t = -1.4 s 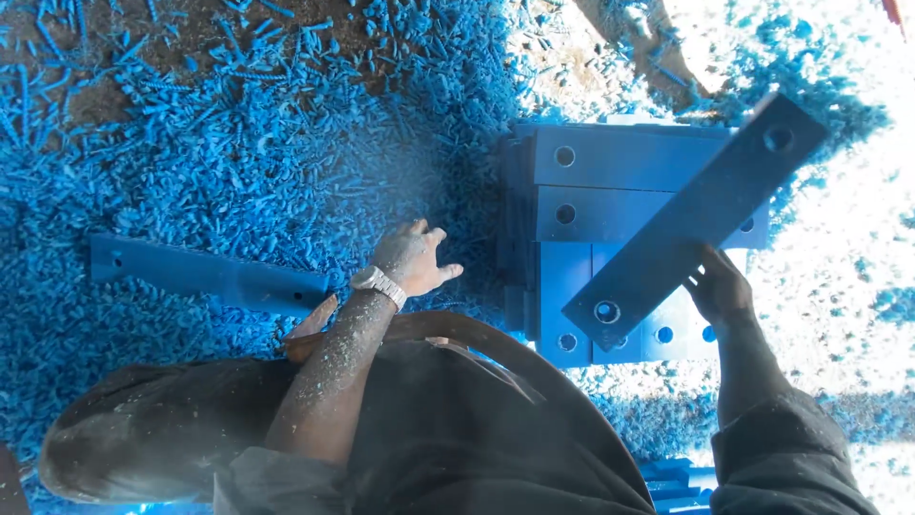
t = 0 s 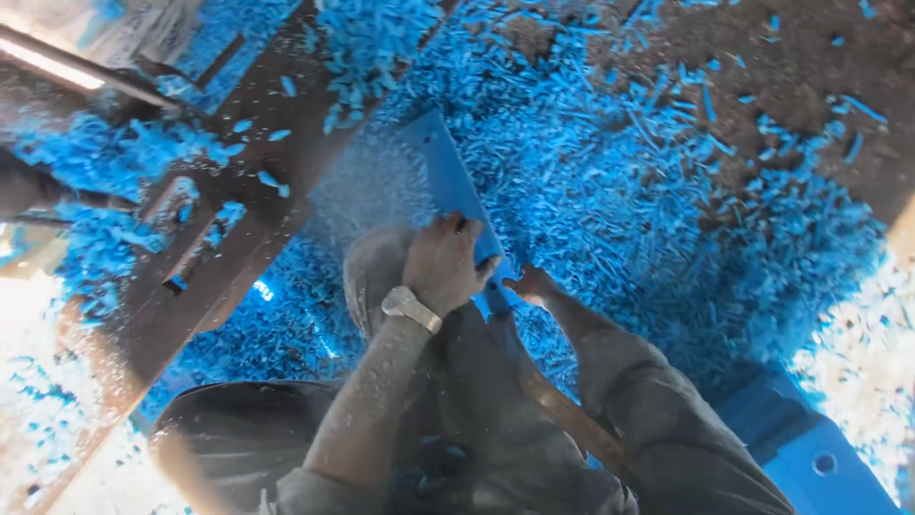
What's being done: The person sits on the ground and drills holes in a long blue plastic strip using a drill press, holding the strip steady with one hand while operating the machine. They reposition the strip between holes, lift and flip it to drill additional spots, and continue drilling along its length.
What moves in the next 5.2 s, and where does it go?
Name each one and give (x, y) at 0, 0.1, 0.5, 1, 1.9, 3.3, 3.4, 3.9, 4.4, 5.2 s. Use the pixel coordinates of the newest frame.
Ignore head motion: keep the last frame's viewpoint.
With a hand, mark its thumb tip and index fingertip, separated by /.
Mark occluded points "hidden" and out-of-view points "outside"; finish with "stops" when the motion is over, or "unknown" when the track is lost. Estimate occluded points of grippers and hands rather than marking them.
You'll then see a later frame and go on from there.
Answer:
long blue plastic strip with small holes: (460, 207) (468, 207) (474, 200) (577, 173) (369, 244) (342, 304) (340, 299) (280, 346) (299, 295) (298, 262)
drill press metal feed handle: (93, 74) (93, 74) (93, 74) (93, 74) (93, 74) (93, 74) (93, 74) (93, 74) (93, 74) (4, 6)
left hand: (500, 259)/(479, 225) (500, 265)/(479, 238) (501, 261)/(478, 237) (546, 182)/(548, 165) (202, 426)/(183, 400) (276, 427)/(143, 412) (265, 405)/(151, 387) (199, 422)/(72, 443) (224, 388)/(112, 362) (211, 264)/(84, 245)
right hand: (507, 281)/(522, 272) (498, 276)/(510, 270) (520, 250)/(523, 248) (613, 261)/(603, 261) (314, 319)/(309, 299) (259, 337)/(272, 347) (241, 326)/(252, 336) (214, 373)/(248, 363) (299, 295)/(313, 297) outside

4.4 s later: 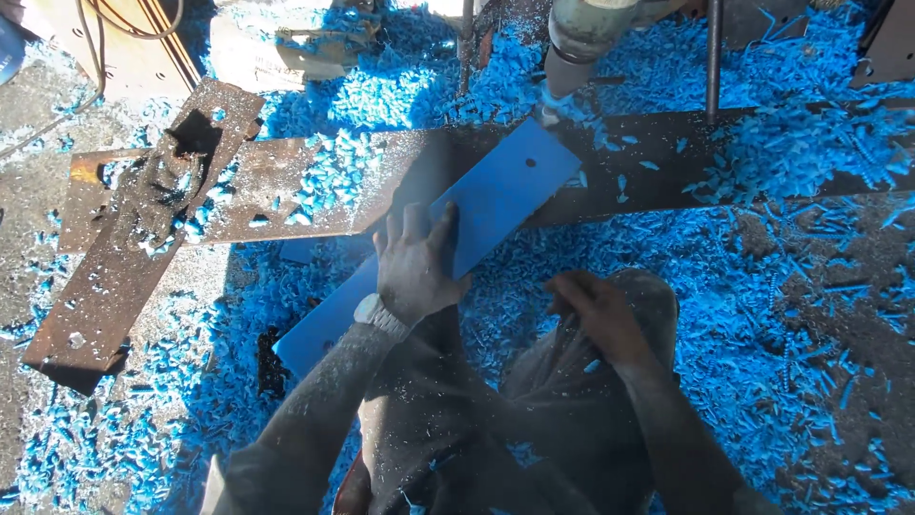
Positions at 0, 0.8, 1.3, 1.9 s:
long blue plastic strip with small holes: (429, 250) (444, 224) stops
drill press metal feed handle: (713, 57) (701, 38) (745, 72) (694, 40)
left hand: (464, 279)/(448, 199) (528, 205)/(493, 124) stops
right hand: (564, 279)/(553, 285) (879, 112)/(875, 90) (765, 143)/(771, 144) (695, 73)/(665, 69)

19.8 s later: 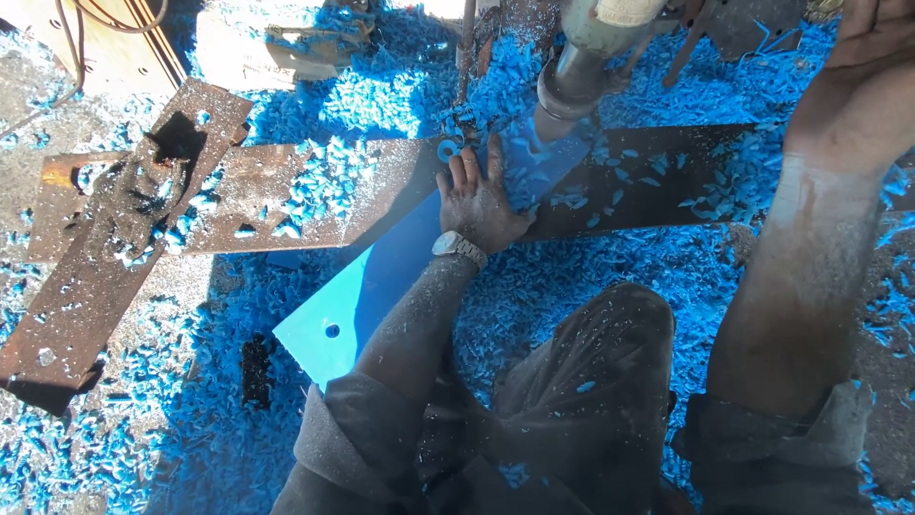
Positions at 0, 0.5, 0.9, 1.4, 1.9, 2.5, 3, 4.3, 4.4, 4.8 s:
long blue plastic strip with small holes: (435, 249) (432, 249) (432, 250) (431, 249) (432, 250) (437, 246) (436, 251) (432, 255) (432, 255) (432, 283)
drill press metal feed handle: (686, 43) (685, 43) (684, 42) (680, 43) (680, 36) (693, 37) (695, 35) (722, 68) stops
left hand: (531, 219)/(488, 134) (530, 219)/(487, 131) (530, 219)/(486, 132) (529, 218)/(484, 132) (527, 225)/(485, 134) (535, 217)/(491, 129) (533, 220)/(489, 133) (529, 226)/(485, 140) (531, 228)/(489, 141) (515, 296)/(501, 181)
right hand: outside/(886, 37) outside outside/(873, 46) outside/(861, 56) outside/(877, 44) outside/(901, 9) outside/(878, 81) unknown

